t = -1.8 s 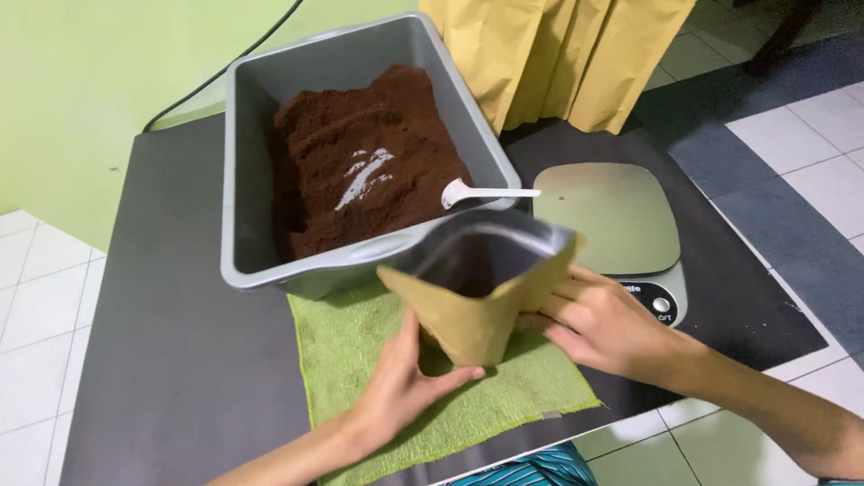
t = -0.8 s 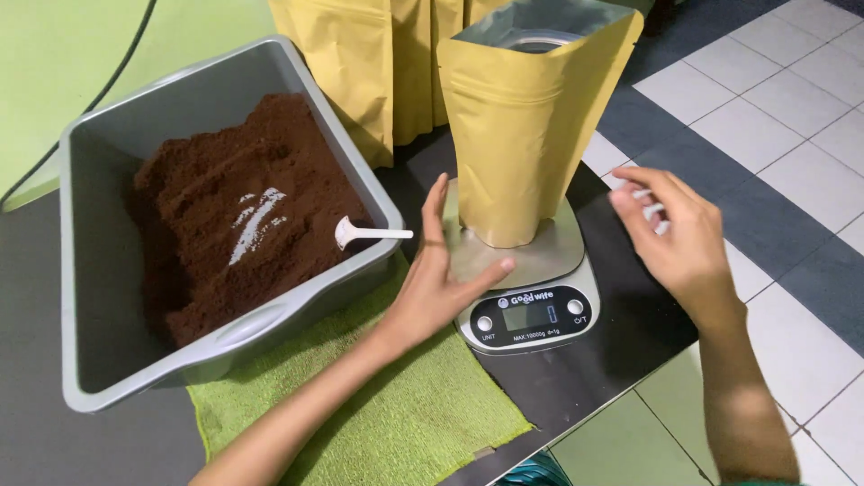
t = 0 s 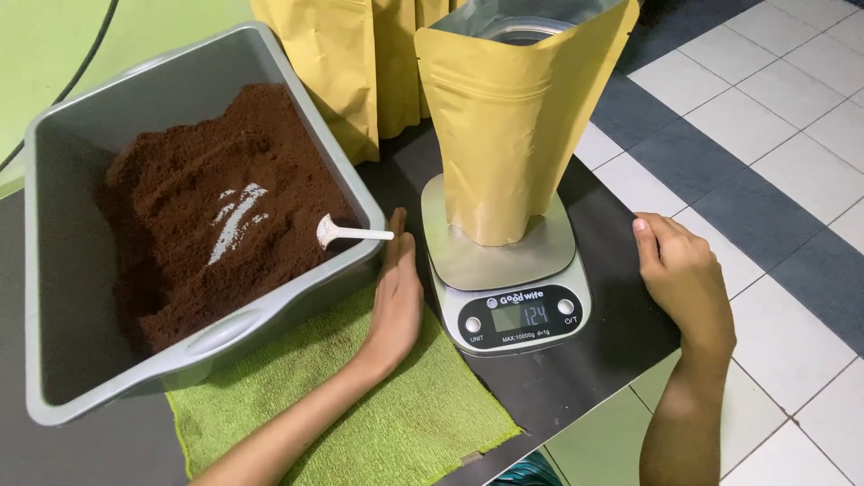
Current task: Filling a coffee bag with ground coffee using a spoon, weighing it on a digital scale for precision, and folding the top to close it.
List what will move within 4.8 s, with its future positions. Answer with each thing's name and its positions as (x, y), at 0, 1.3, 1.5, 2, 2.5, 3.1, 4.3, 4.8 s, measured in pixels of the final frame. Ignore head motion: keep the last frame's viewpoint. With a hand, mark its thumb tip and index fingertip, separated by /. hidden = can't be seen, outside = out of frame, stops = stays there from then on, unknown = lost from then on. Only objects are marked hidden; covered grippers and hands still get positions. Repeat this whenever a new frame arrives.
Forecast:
yellow stand-up coffee pouch: (513, 119) outside outside outside outside outside (85, 133) (95, 138)
white plastic spoon: (350, 232) (320, 242) (350, 220) (321, 175) (273, 192) (275, 131) (291, 112) outside
left hand: (404, 242)/(394, 209) outside (62, 146)/outside (75, 163)/outside (80, 171)/outside (93, 185)/outside (149, 215)/(38, 151) (138, 226)/(60, 159)
right hand: (645, 224)/(632, 227) (337, 249)/(349, 230) (389, 217)/(381, 207) (342, 156)/(337, 153) (272, 180)/(290, 189) (297, 121)/(306, 124) (320, 106)/(328, 110) outside

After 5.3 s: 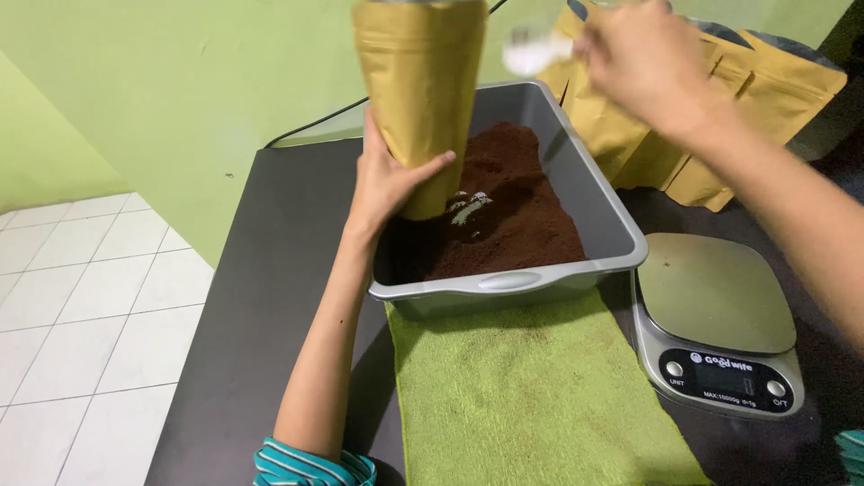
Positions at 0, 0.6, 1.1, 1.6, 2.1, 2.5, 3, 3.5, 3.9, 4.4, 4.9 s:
yellow stand-up coffee pouch: (423, 100) (400, 86) (451, 110) (438, 106) (400, 85) (407, 88) (459, 113) (434, 107) (408, 94) (517, 215) (530, 324)
white plastic spoon: (553, 51) (492, 205) (573, 4) (550, 0) (480, 232) (519, 173) outside (579, 40) (561, 250) (638, 240) (638, 240)
left hand: (451, 159)/(391, 102) (450, 141)/(362, 88) (465, 174)/(415, 106) (461, 168)/(402, 96) (453, 141)/(355, 89) (449, 144)/(373, 92) (469, 179)/(422, 108) (457, 168)/(403, 102) (453, 141)/(373, 73) (594, 369)/(519, 252) (552, 427)/(517, 340)
right hand: (588, 52)/(583, 65) (502, 196)/(507, 206) (613, 6)/(611, 31) (610, 20)/(602, 31) (492, 223)/(503, 223) (537, 168)/(539, 181) outside/(600, 20) (615, 62)/(628, 56) (559, 240)/(564, 214) (622, 321)/(620, 314) (609, 377)/(601, 364)

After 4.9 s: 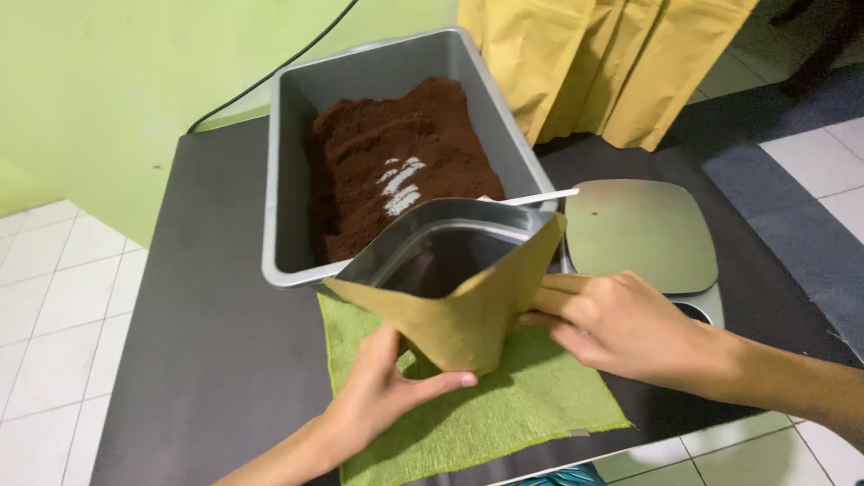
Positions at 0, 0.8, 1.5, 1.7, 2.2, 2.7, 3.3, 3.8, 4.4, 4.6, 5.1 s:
yellow stand-up coffee pouch: (452, 286) (713, 141) (666, 132) (666, 132) (666, 132) (781, 98) (274, 63) (351, 111) (356, 126) stops
white plastic spoon: (527, 200) (527, 200) (527, 200) (527, 200) (527, 200) (527, 200) (485, 202) (508, 14) hidden hidden hidden
left hand: (470, 385)/(439, 303) (685, 241)/(638, 150) (563, 167)/(550, 122) (554, 165)/(544, 125) (607, 187)/(574, 124) (826, 215)/(654, 49) (321, 95)/(210, 10) (362, 163)/(305, 64) (365, 175)/(327, 77) stops
right hand: (533, 329)/(528, 316) (735, 214)/(738, 227) (772, 166)/(757, 156) (766, 168)/(745, 162) (746, 175)/(724, 173) (773, 205)/(766, 216) (480, 204)/(493, 179) (542, 35)/(546, 22) (384, 71)/(382, 78) (411, 87)/(424, 91) (424, 76)/(419, 93)

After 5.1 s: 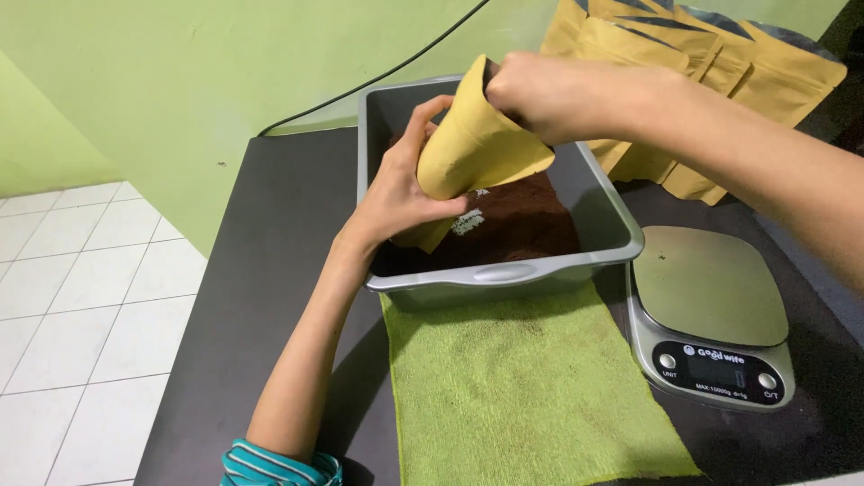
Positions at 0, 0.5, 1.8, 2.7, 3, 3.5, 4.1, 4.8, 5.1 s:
yellow stand-up coffee pouch: (468, 149) (468, 143) (465, 141) (466, 143) (438, 141) (400, 99) (551, 255) (561, 332) (780, 309)
white plastic spoon: hidden (519, 105) (554, 63) (547, 89) (604, 64) (585, 214) (650, 242) stops
left hand: (467, 199)/(457, 106) (470, 193)/(447, 100) (475, 191)/(437, 98) (476, 191)/(442, 101) (461, 170)/(414, 94) (438, 121)/(351, 57) (624, 362)/(513, 249) (569, 423)/(522, 314) (742, 407)/(687, 296)
right hand: (533, 113)/(525, 128) (513, 97)/(512, 115) (588, 86)/(552, 62) (575, 84)/(562, 85) (651, 56)/(636, 61) (620, 215)/(595, 200) (613, 344)/(620, 342) (609, 389)/(594, 376) (785, 389)/(780, 386)

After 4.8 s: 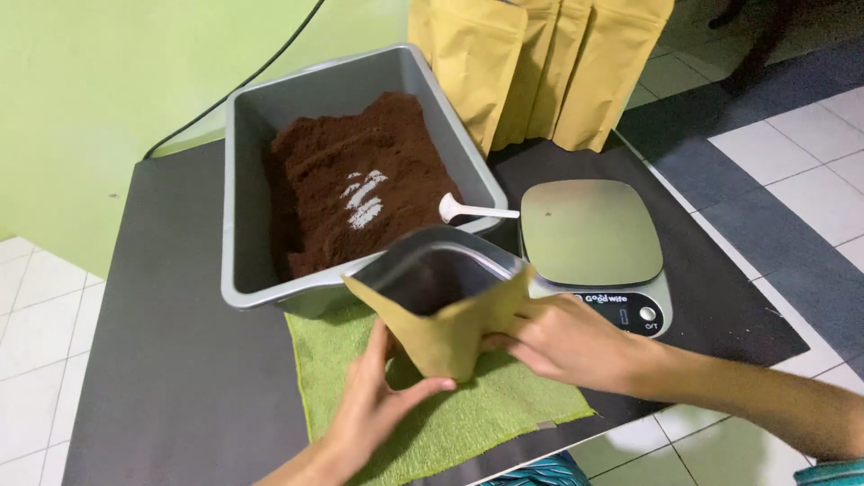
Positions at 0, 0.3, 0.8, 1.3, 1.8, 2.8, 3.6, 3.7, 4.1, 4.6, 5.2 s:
yellow stand-up coffee pouch: (440, 305) (623, 244) (643, 134) (636, 137) (636, 137) (233, 113) (202, 103) (202, 107) (204, 111) (238, 136) (252, 114)
white plastic spoon: (474, 209) (474, 209) (474, 209) (474, 209) (474, 209) (474, 209) (474, 209) (353, 230) (331, 179) (389, 153) (395, 116)
left hand: (458, 388)/(407, 294) (591, 343)/(547, 248) (588, 224)/(543, 144) (539, 183)/(527, 155) (596, 203)/(549, 145) (257, 94)/(153, 59) (236, 113)/(148, 98) (238, 114)/(152, 99) (238, 113)/(149, 98) (262, 115)/(150, 91) (278, 128)/(199, 90)
right hand: (507, 346)/(493, 336) (656, 313)/(654, 311) (660, 203)/(659, 200) (699, 190)/(687, 195) (688, 187)/(675, 191) (445, 227)/(454, 195) (362, 249)/(368, 240) (369, 253)/(372, 243) (370, 199)/(374, 196) (406, 142)/(408, 144) (421, 103)/(422, 107)

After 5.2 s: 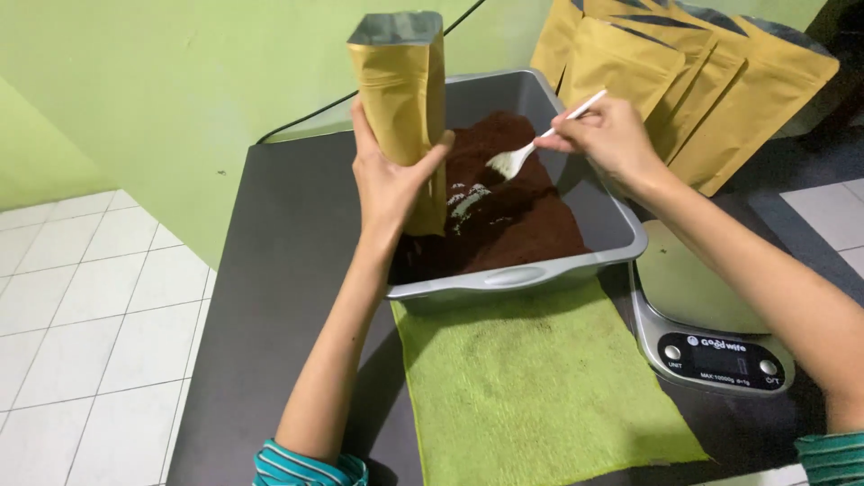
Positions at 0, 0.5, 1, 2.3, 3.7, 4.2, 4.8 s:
yellow stand-up coffee pouch: (405, 119) (439, 153) (430, 149) (437, 153) (536, 291) (536, 318) (826, 231)
white plastic spoon: (543, 138) outside hidden outside (623, 245) stops
left hand: (449, 137)/(377, 93) (466, 174)/(422, 120) (458, 164)/(414, 120) (459, 174)/(418, 131) (619, 374)/(504, 271) (561, 418)/(508, 316) (781, 334)/(725, 228)
right hand: (554, 127)/(551, 131) outside unknown

